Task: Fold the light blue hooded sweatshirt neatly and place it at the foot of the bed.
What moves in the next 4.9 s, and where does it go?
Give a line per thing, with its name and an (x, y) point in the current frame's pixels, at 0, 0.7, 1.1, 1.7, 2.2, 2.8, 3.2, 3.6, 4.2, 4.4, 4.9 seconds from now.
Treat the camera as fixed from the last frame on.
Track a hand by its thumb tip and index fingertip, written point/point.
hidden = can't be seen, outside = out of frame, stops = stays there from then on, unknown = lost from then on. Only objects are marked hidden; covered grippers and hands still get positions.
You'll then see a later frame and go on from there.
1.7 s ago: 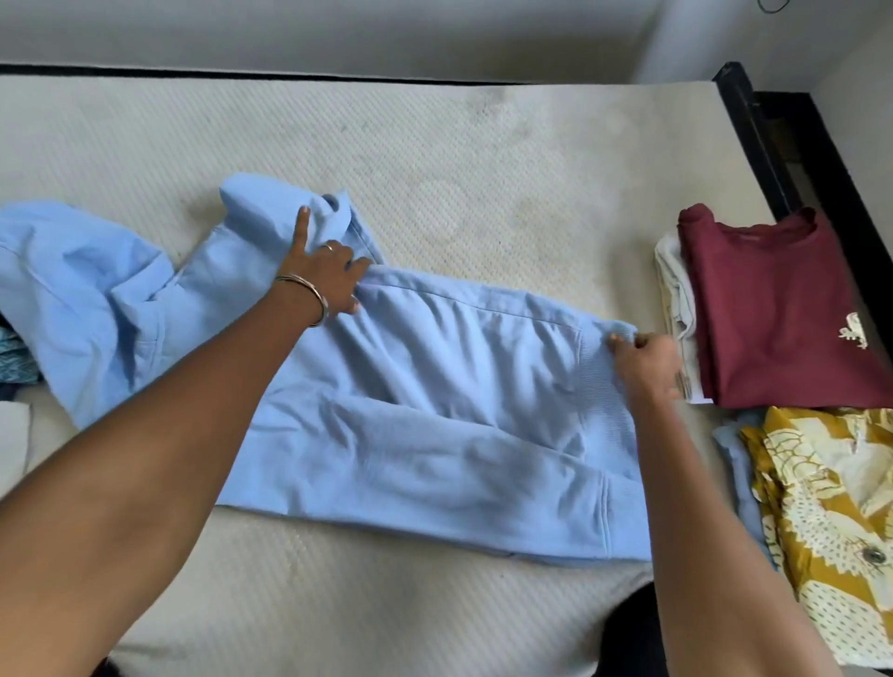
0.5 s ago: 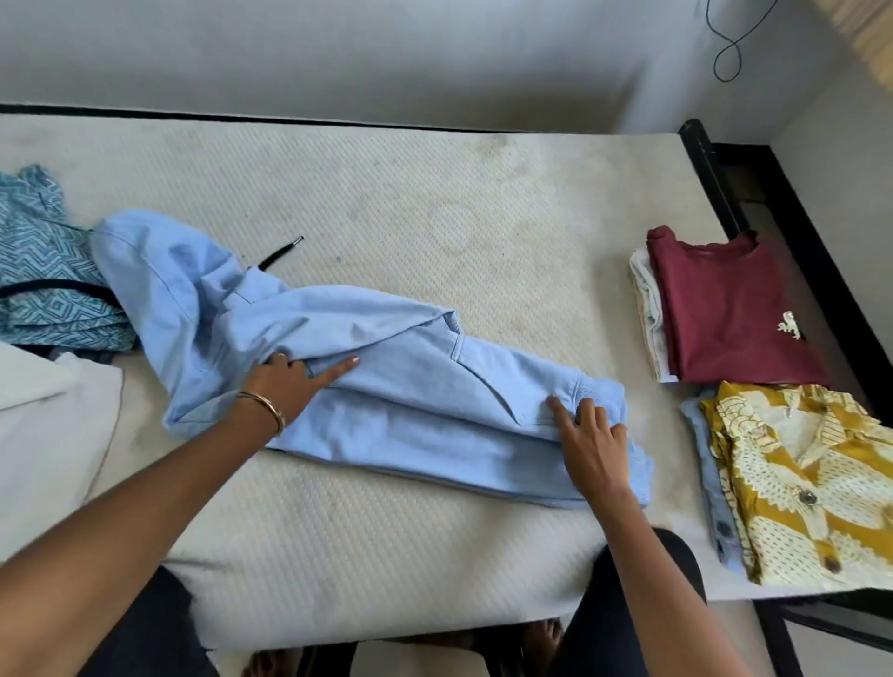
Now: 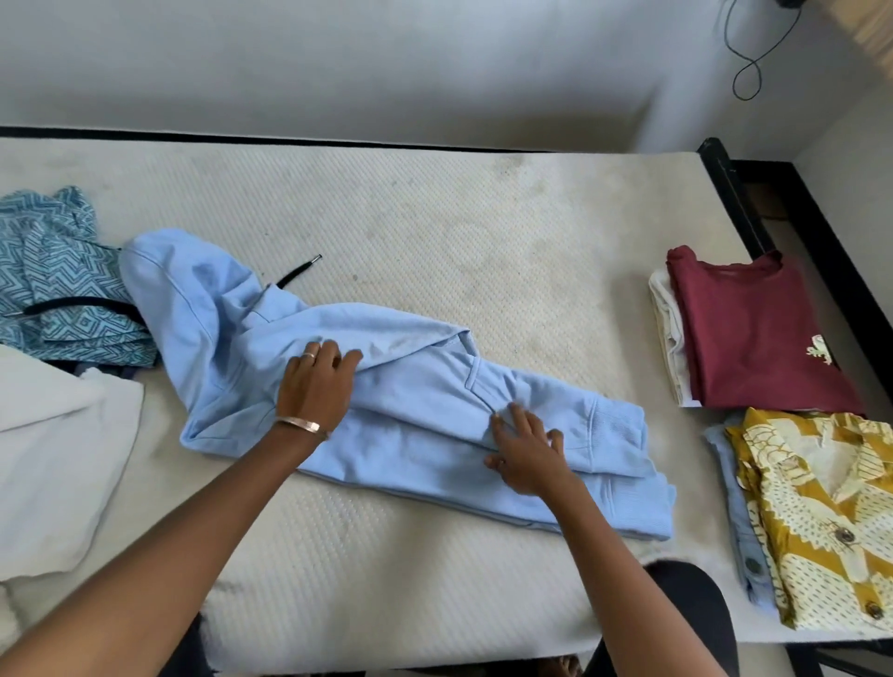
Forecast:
light blue hooded sweatshirt: (398, 405) (394, 398) (403, 409) (394, 407) (387, 404) (396, 399) (392, 397) (402, 410) (391, 408) (381, 407) (364, 410)
left hand: (333, 384)/(346, 363) (338, 319)/(349, 306) (395, 431)/(433, 421) (268, 341)/(280, 304) (281, 334)/(298, 322) (320, 307)/(272, 308) (361, 330)/(351, 320) (370, 426)/(403, 373) (295, 372)/(312, 350) (201, 360)/(172, 366) (121, 353)/(118, 351)
right hand: (490, 445)/(498, 413) (518, 269)/(513, 248) (618, 450)/(604, 450) (483, 377)/(476, 370) (482, 412)/(501, 405) (541, 384)/(582, 404) (553, 386)/(589, 409) (572, 382)/(600, 402) (457, 409)/(479, 399) (341, 403)/(359, 378) (295, 398)/(314, 358)

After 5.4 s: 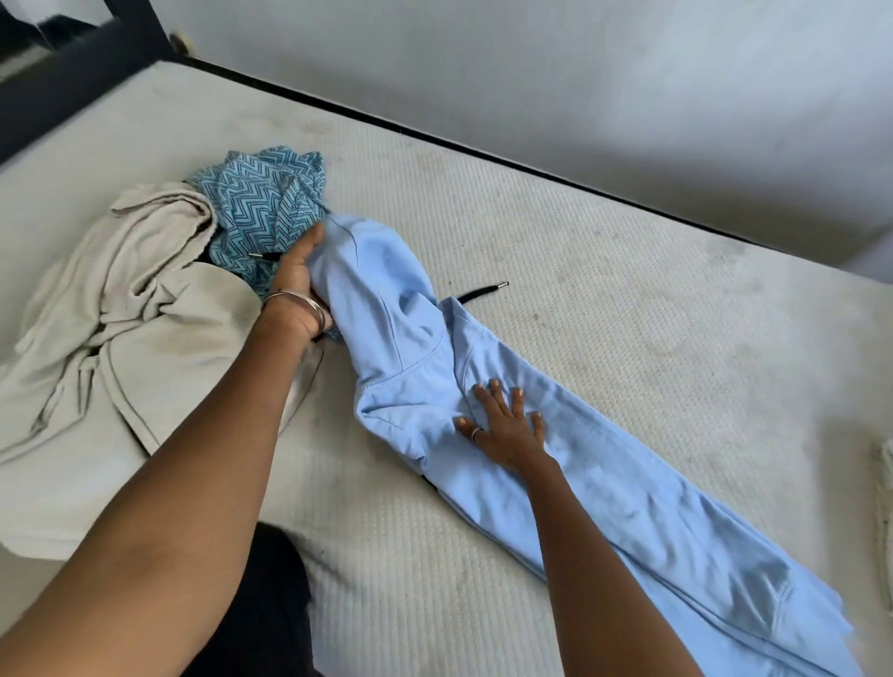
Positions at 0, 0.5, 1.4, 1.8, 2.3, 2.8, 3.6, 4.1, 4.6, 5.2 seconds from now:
light blue hooded sweatshirt: (530, 454) (616, 521) (611, 533) (593, 503) (599, 514) (604, 527) (559, 501) (571, 507) (591, 527) (601, 519)
left hand: (331, 224)/(354, 236) (545, 544)/(529, 491) (479, 473)/(480, 448) (396, 331)/(391, 359) (453, 285)/(445, 267) (602, 498)/(614, 464) (406, 414)/(403, 411) (407, 427)/(376, 400) (390, 409)/(375, 391) (475, 393)/(443, 393)
right hand: (459, 418)/(479, 385) (583, 385)/(531, 392) (519, 432)/(524, 379) (494, 421)/(508, 387) (496, 415)/(497, 404) (732, 428)/(661, 422) (494, 317)/(494, 334) (470, 363)/(474, 332) (563, 388)/(574, 381) (607, 483)/(627, 456)

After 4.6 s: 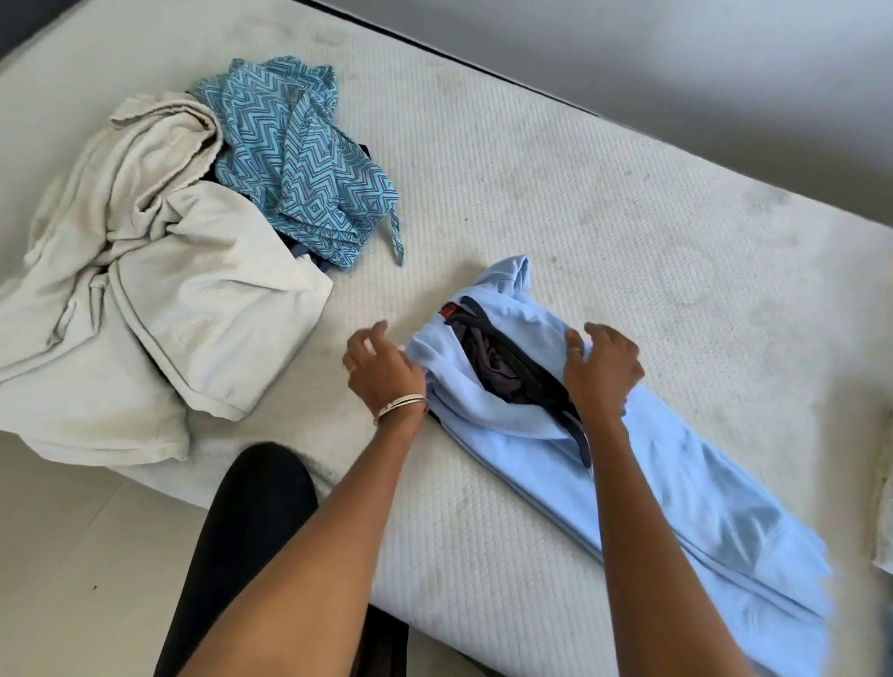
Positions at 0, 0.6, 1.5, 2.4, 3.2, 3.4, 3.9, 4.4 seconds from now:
light blue hooded sweatshirt: (593, 468) (592, 454) (632, 477) (695, 516) (613, 458) (565, 509) (569, 513) (562, 495)
left hand: (401, 344)/(386, 325) (488, 333)/(454, 333) (724, 418)/(712, 359) (658, 498)/(621, 468) (541, 399)/(562, 413) (490, 451)/(481, 479) (591, 389)/(582, 378) (586, 355)/(567, 352)
right hand: (577, 333)/(589, 328) (613, 427)/(636, 404) (812, 417)/(713, 402) (745, 571)/outside (707, 508)/(784, 473) (640, 533)/(704, 500) (724, 467)/(716, 472) (716, 438)/(702, 462)

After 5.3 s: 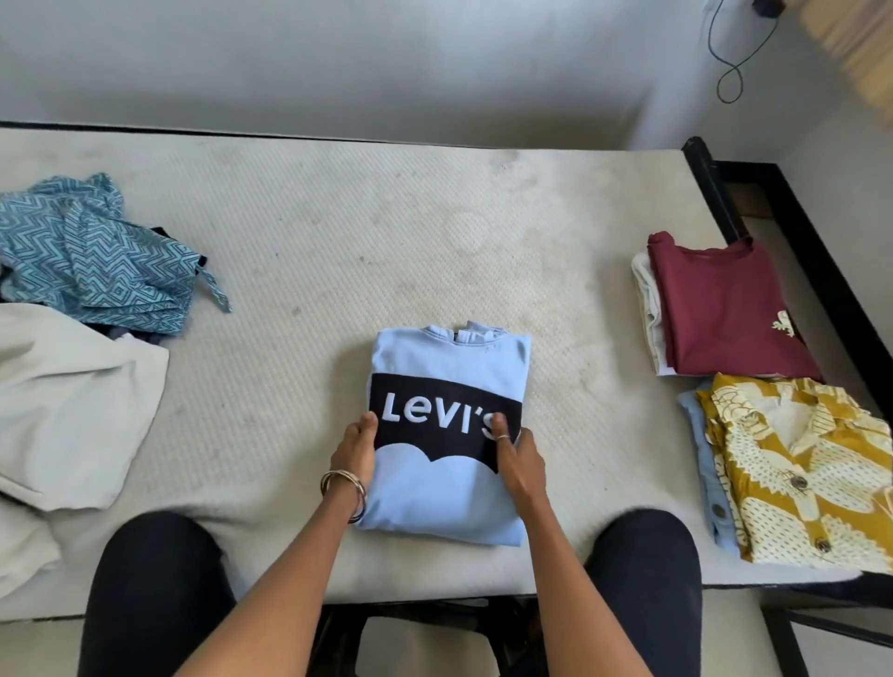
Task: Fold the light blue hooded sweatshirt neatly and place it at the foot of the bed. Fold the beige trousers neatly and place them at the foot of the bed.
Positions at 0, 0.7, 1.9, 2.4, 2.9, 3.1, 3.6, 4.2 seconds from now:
light blue hooded sweatshirt: (444, 430) (577, 267) (565, 291) stops
beige trousers: (67, 412) (67, 412) (67, 412) outside outside outside outside (123, 280)
left hand: (385, 405)/(384, 422) (561, 249)/(539, 262) (258, 396)/(275, 390) outside (70, 383)/(85, 388) (141, 439)/(168, 428) (143, 284)/(141, 271) (275, 328)/(263, 310)
right hand: (494, 413)/(498, 433) (635, 252)/(639, 260) (349, 345)/(331, 338) (113, 413)/(91, 404) outside/(21, 350) (77, 334)/(51, 327) (301, 381)/(333, 385) (309, 321)/(298, 346)

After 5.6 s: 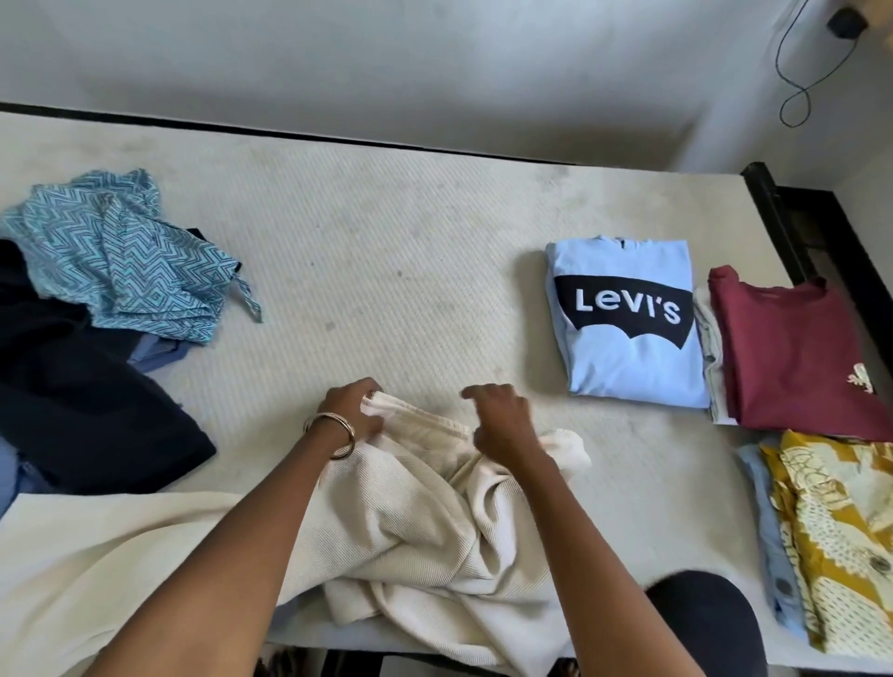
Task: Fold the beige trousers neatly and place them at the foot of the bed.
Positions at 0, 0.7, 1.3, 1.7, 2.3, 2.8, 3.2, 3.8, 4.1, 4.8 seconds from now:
beige trousers: (405, 530) (377, 397) (420, 517) (384, 538) (423, 470) (385, 212) (359, 292) (749, 200) (879, 260) (419, 409)
left hand: (381, 420)/(381, 393) outside (208, 170)/(178, 119) (411, 183)/(386, 187) outside unknown
right hand: (473, 435)/(465, 394) (578, 253)/(582, 243) (687, 187)/(702, 234) (437, 185)/(444, 179) outside outside outside/(451, 49) outside outside (431, 447)/(396, 395)

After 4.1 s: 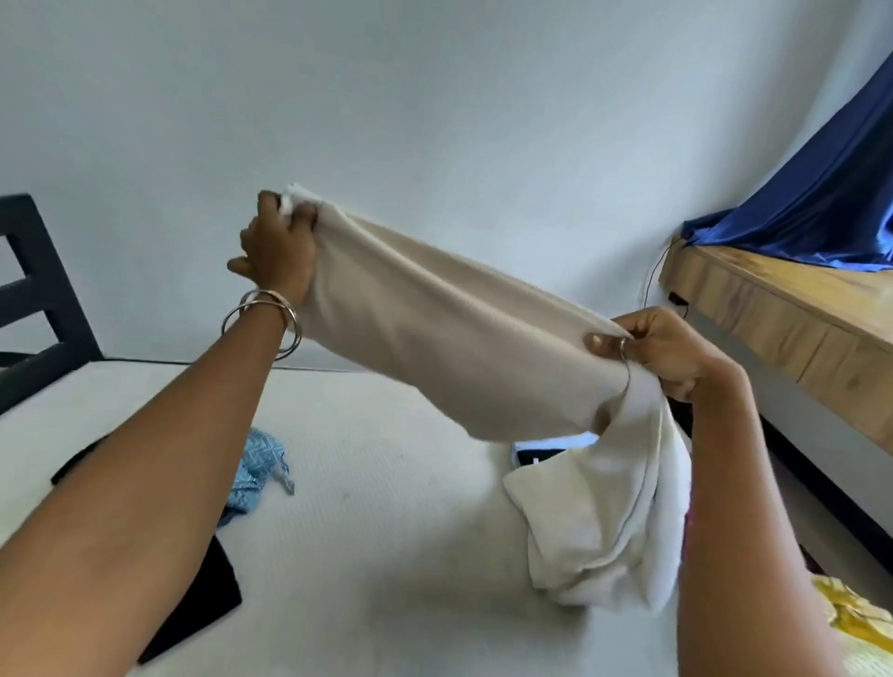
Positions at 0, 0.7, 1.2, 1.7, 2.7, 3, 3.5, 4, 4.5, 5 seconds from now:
beige trousers: (537, 377) (423, 500) (415, 577) (401, 568) (376, 572) (373, 581) (368, 580) (369, 573) (369, 565) (388, 588)
left hand: (298, 208)/(285, 213) (187, 460)/(187, 449) (231, 559)/(202, 591) (169, 566)/(168, 562) (115, 575)/(109, 581) (245, 594)/(221, 568) (487, 598)/(486, 565) (417, 451)/(406, 466) (476, 624)/(474, 565) outside/(510, 645)
right hand: (586, 346)/(591, 360) (423, 549)/(400, 512) outside/(359, 632) (381, 673)/(342, 642) (292, 665)/(287, 606) (452, 580)/(468, 572) (565, 547)/(571, 568) (549, 570)/(570, 587) (585, 556)/(601, 542) (681, 598)/(688, 616)

